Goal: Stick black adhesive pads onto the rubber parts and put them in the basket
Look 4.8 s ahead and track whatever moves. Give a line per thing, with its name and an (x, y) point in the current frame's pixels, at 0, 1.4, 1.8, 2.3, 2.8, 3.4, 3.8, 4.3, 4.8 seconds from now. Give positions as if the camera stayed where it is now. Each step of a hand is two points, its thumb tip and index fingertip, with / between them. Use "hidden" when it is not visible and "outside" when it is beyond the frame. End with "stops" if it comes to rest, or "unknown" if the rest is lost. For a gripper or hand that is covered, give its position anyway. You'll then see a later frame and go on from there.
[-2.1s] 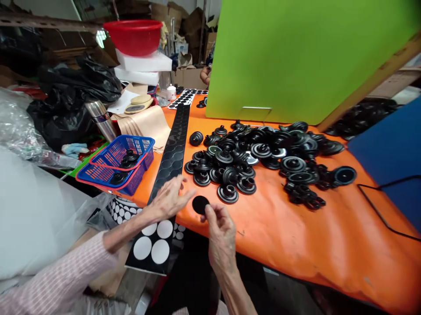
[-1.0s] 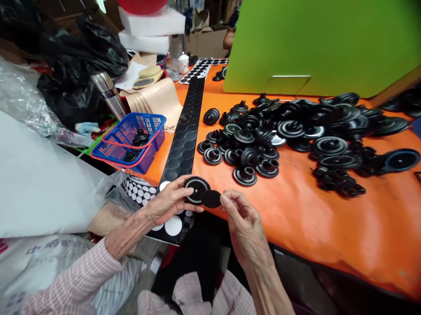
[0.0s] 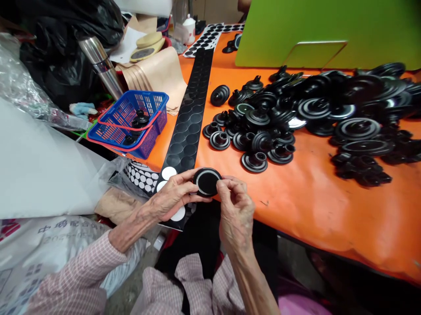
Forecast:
round black adhesive pad: hidden hidden (185, 175) (202, 170) (214, 176) (236, 186) (219, 185) (209, 179) (207, 179)
round black rubber part: (220, 140) (220, 140) (220, 140) (220, 140) (220, 140) (216, 154) (205, 173) (207, 178) (207, 179)
left hand: (204, 187)/(211, 172) (155, 176)/(156, 180) (175, 180)/(175, 175) (171, 183)/(169, 180) (215, 165)/(209, 168) (220, 142)/(219, 144) (205, 178)/(209, 162) (207, 185)/(213, 168) (206, 184)/(213, 169)
right hand: (220, 180)/(217, 186) (175, 170)/(175, 168) (183, 184)/(185, 175) (206, 174)/(199, 179) (221, 174)/(218, 177) (245, 188)/(243, 177) (233, 181)/(230, 187) (222, 178)/(217, 183) (220, 178)/(218, 184)

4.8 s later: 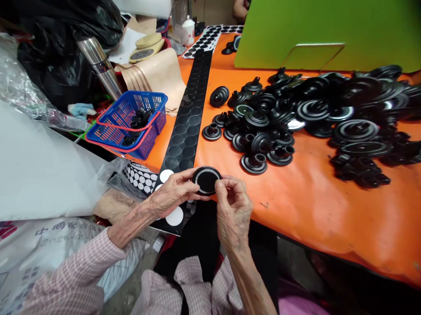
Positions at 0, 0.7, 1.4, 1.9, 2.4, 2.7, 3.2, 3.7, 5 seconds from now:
long black adhesive pad backing strip: (184, 144) (184, 144) (184, 144) (182, 138) (184, 140) (192, 136) stops
round black adhesive pad: (207, 181) (197, 182) hidden hidden hidden hidden hidden hidden hidden
round black adhesive pad: hidden hidden hidden hidden (190, 163) (187, 175) (233, 169) (235, 186) (216, 181)
round black rubber part: (207, 180) (198, 181) (134, 104) stops
round black rubber part: (211, 132) (211, 132) (211, 132) (211, 132) (211, 132) (211, 132) (212, 145) (214, 162) (215, 181)
left hand: (206, 186)/(212, 171) (197, 180)/(198, 170) (143, 155)/(145, 160) (170, 172)/(172, 170) (174, 179)/(176, 179) (190, 172)/(179, 181) (224, 131)/(225, 123) (216, 148)/(215, 157) (214, 187)/(222, 171)
right hand: (219, 180)/(217, 186) (206, 180)/(207, 182) (163, 145)/(163, 146) (177, 172)/(175, 163) (196, 165)/(189, 170) (191, 182)/(185, 175) (245, 168)/(239, 174) (245, 190)/(242, 185) (229, 181)/(225, 186)

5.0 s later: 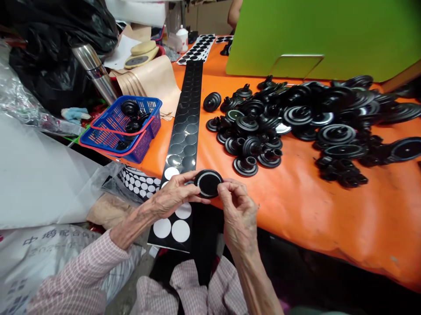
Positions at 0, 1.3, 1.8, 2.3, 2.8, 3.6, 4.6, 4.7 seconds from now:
round black adhesive pad: (209, 184) (159, 147) hidden hidden hidden hidden hidden hidden
round black adhesive pad: hidden hidden hidden (188, 177) (205, 180) (271, 196) (219, 184) (217, 184)
round black rubber part: (209, 184) (166, 149) hidden hidden hidden hidden hidden hidden
round black rubber part: (245, 165) (245, 165) (245, 165) (245, 165) (245, 165) (250, 166) (216, 182) (215, 182)
left hand: (207, 190)/(214, 174) (159, 142)/(161, 132) (174, 186)/(175, 189) (178, 188)/(171, 186) (170, 186)/(160, 186) (261, 170)/(260, 161) (213, 186)/(217, 169) (213, 188)/(217, 171)
right hand: (221, 184)/(218, 189) (162, 141)/(170, 150) (194, 191)/(192, 180) (186, 186)/(187, 176) (212, 179)/(206, 185) (288, 199)/(277, 199) (235, 185)/(231, 190) (232, 184)/(227, 190)

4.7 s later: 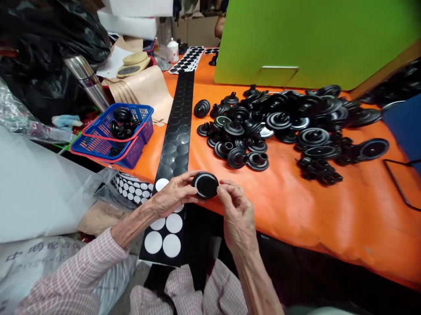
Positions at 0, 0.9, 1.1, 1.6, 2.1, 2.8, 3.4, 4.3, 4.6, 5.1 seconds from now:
long black adhesive pad backing strip: (174, 159) (174, 159) (174, 159) (174, 159) (174, 159) (182, 156) (184, 162) stops
round black adhesive pad: (207, 186) (203, 186) (203, 186) (198, 188) (122, 119) hidden hidden hidden hidden hidden
round black adhesive pad: hidden hidden hidden hidden hidden hidden (196, 177) (257, 196) (242, 191) (217, 186)
round black rubber part: (205, 185) (203, 185) (202, 186) (198, 187) (124, 121) hidden hidden hidden hidden hidden
round black rubber part: (237, 157) (237, 157) (237, 157) (237, 157) (237, 157) (237, 157) (237, 157) (246, 161) (226, 172) (217, 184)
left hand: (202, 191)/(207, 174) (199, 192)/(207, 177) (200, 189)/(207, 177) (196, 185)/(196, 177) (116, 114)/(116, 106) (173, 182)/(175, 181) (176, 181)/(168, 185) (247, 160)/(244, 157) (222, 160)/(224, 166) (215, 189)/(221, 174)
right hand: (220, 186)/(216, 192) (215, 186)/(212, 191) (214, 186)/(212, 190) (208, 187)/(211, 188) (134, 114)/(143, 119) (177, 181)/(175, 172) (203, 179)/(196, 180) (271, 198)/(263, 201) (255, 192)/(249, 192) (230, 186)/(226, 189)

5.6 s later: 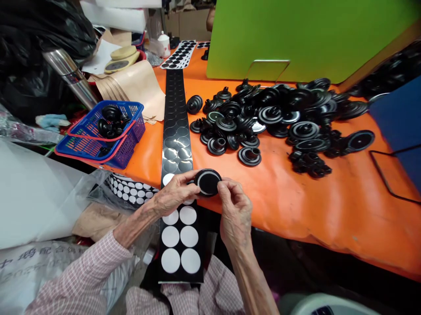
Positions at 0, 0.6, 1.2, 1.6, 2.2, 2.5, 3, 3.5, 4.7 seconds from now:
round black adhesive pad: (209, 183) (204, 183) (178, 177) (79, 115) hidden hidden hidden hidden hidden
round black adhesive pad: hidden hidden hidden hidden (187, 177) (188, 178) (207, 173) (212, 180) (232, 191)
round black rubber part: (208, 182) (204, 182) (178, 176) (79, 115) hidden hidden hidden hidden hidden
round black rubber part: (216, 145) (216, 145) (216, 145) (216, 145) (216, 145) (216, 145) (216, 145) (216, 145) (206, 173)
left hand: (207, 190)/(214, 174) (207, 182)/(211, 174) (176, 169)/(182, 163) (123, 148)/(127, 156) (179, 181)/(177, 177) (182, 182)/(181, 178) (179, 181)/(172, 179) (213, 171)/(206, 174) (213, 174)/(212, 169)
right hand: (220, 182)/(217, 187) (214, 183)/(214, 187) (181, 170)/(188, 180) (157, 141)/(159, 141) (183, 185)/(186, 177) (190, 181)/(186, 181) (214, 173)/(207, 177) (223, 180)/(221, 181) (242, 192)/(243, 192)

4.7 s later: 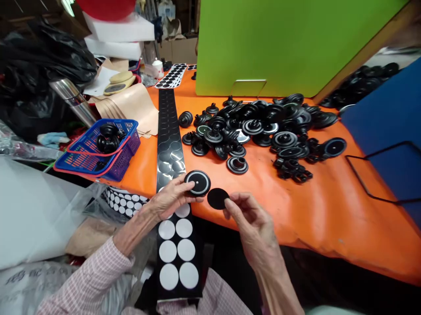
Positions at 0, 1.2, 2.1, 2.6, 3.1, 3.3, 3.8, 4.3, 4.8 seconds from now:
long black adhesive pad backing strip: (171, 169) (171, 169) (171, 169) (171, 169) (168, 177) (172, 169) (178, 170) stops
round black adhesive pad: (218, 199) (198, 194) (185, 192) (95, 131) hidden hidden hidden hidden hidden
round black adhesive pad: hidden hidden hidden hidden hidden hidden (180, 176) (197, 188) (251, 195)
round black rubber part: (197, 183) (199, 193) (187, 192) (104, 133) hidden hidden hidden hidden hidden
round black rubber part: (237, 164) (237, 164) (237, 164) (237, 164) (237, 164) (237, 164) (237, 164) (237, 164) (245, 167)
left hand: (200, 183)/(200, 178) (197, 202)/(203, 185) (185, 192)/(188, 184) (79, 123)/(80, 119) (163, 184)/(159, 186) (164, 184)/(165, 182) (174, 189)/(175, 188) (195, 184)/(193, 188) (247, 169)/(251, 163)
right hand: (225, 199)/(227, 199) (209, 193)/(206, 199) (195, 192)/(198, 190) (105, 125)/(118, 129) (177, 197)/(175, 188) (172, 186)/(170, 177) (187, 175)/(183, 181) (204, 189)/(202, 188) (258, 198)/(255, 201)

